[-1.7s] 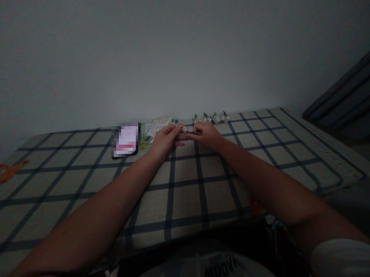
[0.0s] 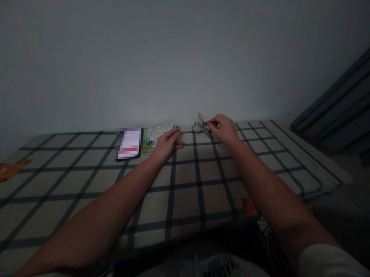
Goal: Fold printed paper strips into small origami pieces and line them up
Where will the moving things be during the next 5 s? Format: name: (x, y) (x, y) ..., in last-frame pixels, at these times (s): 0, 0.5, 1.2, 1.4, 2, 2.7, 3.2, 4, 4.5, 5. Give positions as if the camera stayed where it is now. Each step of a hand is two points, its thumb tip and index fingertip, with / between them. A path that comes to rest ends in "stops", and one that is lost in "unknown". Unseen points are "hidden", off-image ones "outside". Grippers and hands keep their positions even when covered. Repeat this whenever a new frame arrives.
small folded paper origami piece: (203, 122) (232, 127) (231, 128) (232, 128) (231, 127) stops
left hand: (181, 134)/(181, 130) (183, 136)/(185, 134) (184, 137)/(186, 135) (184, 137)/(186, 135) (184, 137)/(186, 135) (184, 138)/(186, 135) (184, 138)/(186, 135) (184, 137)/(186, 134) (173, 135)/(174, 128) (175, 141)/(172, 130)
right hand: (208, 124)/(209, 126) (234, 128)/(234, 129) (231, 131)/(232, 128) (233, 130)/(232, 130) (231, 131)/(232, 128) (231, 131)/(230, 129) (233, 130)/(231, 129) (233, 127)/(233, 125) (190, 138)/(193, 139) (188, 146)/(188, 147)

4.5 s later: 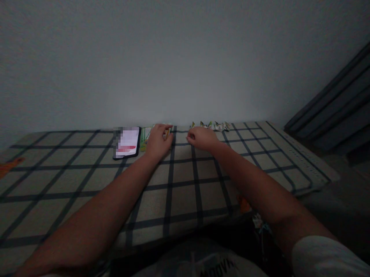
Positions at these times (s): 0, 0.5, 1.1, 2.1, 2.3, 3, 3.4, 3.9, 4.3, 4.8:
green and white printed paper sheet: (166, 130) (166, 130) (174, 129) (177, 130) (177, 129) (190, 132) (190, 138) (187, 133) (189, 132) (190, 135)
left hand: (172, 134)/(173, 127) (173, 141)/(170, 129) (168, 136)/(167, 137) (165, 131)/(163, 131) (164, 129)/(162, 130) (186, 150)/(188, 144) (176, 132)/(176, 131) (172, 128)/(173, 129) (182, 136)/(180, 134) (181, 137)/(181, 138)
right hand: (188, 138)/(191, 138) (186, 145)/(186, 146) (187, 146)/(186, 147) (187, 146)/(187, 147) (187, 146)/(187, 147) (187, 135)/(189, 139) (188, 131)/(192, 135) (187, 136)/(186, 134) (188, 130)/(192, 135) (189, 128)/(190, 132)

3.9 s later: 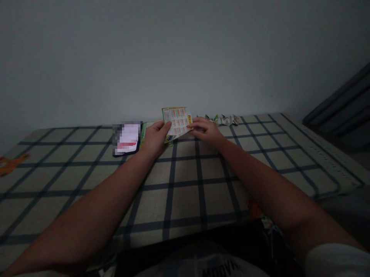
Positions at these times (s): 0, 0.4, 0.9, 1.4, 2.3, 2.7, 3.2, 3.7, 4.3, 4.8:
green and white printed paper sheet: (177, 124) (182, 124) (184, 128) (185, 129) (189, 136) (189, 136) (189, 136) (186, 130) stops
left hand: (173, 122)/(174, 123) (184, 131)/(183, 128) (183, 132)/(184, 133) (183, 133)/(184, 135) (186, 135)/(186, 136) (187, 136)/(187, 136) (186, 136)/(186, 136) (183, 131)/(182, 133) stops
right hand: (189, 131)/(188, 129) (191, 125)/(195, 130) (191, 122)/(193, 126) (191, 123)/(194, 127) (191, 125)/(193, 127) (191, 125)/(194, 126) (191, 124)/(192, 125) (188, 125)/(196, 131) (194, 120)/(196, 123) (197, 116)/(196, 124)

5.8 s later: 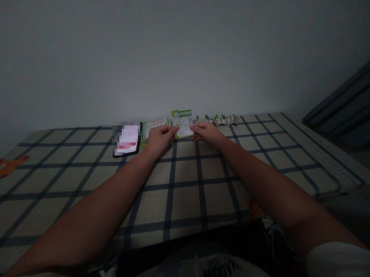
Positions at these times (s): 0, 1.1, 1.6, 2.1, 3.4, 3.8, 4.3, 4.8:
green and white printed paper sheet: (183, 125) (181, 121) (187, 127) (186, 131) (185, 132) (186, 133) (184, 131) (185, 129)
right hand: (188, 128)/(188, 131) (190, 132)/(191, 131) (191, 125)/(193, 129) (191, 126)/(193, 126) (192, 126)/(187, 121) (189, 128)/(192, 133) (190, 125)/(190, 130) (188, 129)/(193, 132)

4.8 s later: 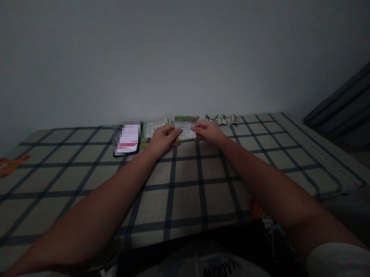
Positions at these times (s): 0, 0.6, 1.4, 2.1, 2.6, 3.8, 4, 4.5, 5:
green and white printed paper sheet: (186, 129) (186, 127) (185, 130) (180, 126) (181, 127) (186, 134) (187, 137) stops
left hand: (183, 131)/(180, 135) (182, 131)/(181, 134) (182, 131)/(181, 132) (179, 128)/(178, 130) (182, 132)/(179, 128) (185, 136)/(179, 138) (185, 137)/(181, 141) (186, 136)/(186, 139) (186, 137)/(188, 139)

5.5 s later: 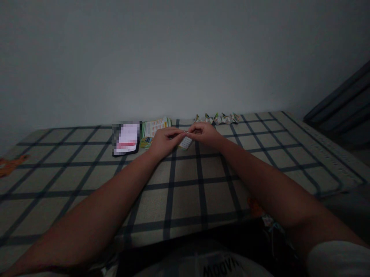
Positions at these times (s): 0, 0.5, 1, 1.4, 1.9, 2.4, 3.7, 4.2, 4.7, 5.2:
green and white printed paper sheet: (186, 141) (185, 141) (184, 140) (181, 136) (183, 135) (183, 134) (182, 134) (181, 133) (181, 134) (185, 130)
left hand: (186, 135)/(187, 134) (185, 134)/(187, 135) (184, 133)/(185, 134) (180, 129)/(182, 131) (181, 131)/(183, 132) (180, 128)/(183, 130) (179, 126)/(180, 128) (178, 125)/(179, 127) (177, 125)/(179, 127) (182, 129)/(183, 133)
right hand: (186, 135)/(188, 135) (185, 135)/(188, 135) (185, 135)/(187, 133) (186, 134)/(189, 131) (186, 135)/(191, 134) (185, 132)/(186, 132) (187, 126)/(186, 128) (188, 126)/(187, 129) (184, 132)/(187, 134) (188, 130)/(195, 133)

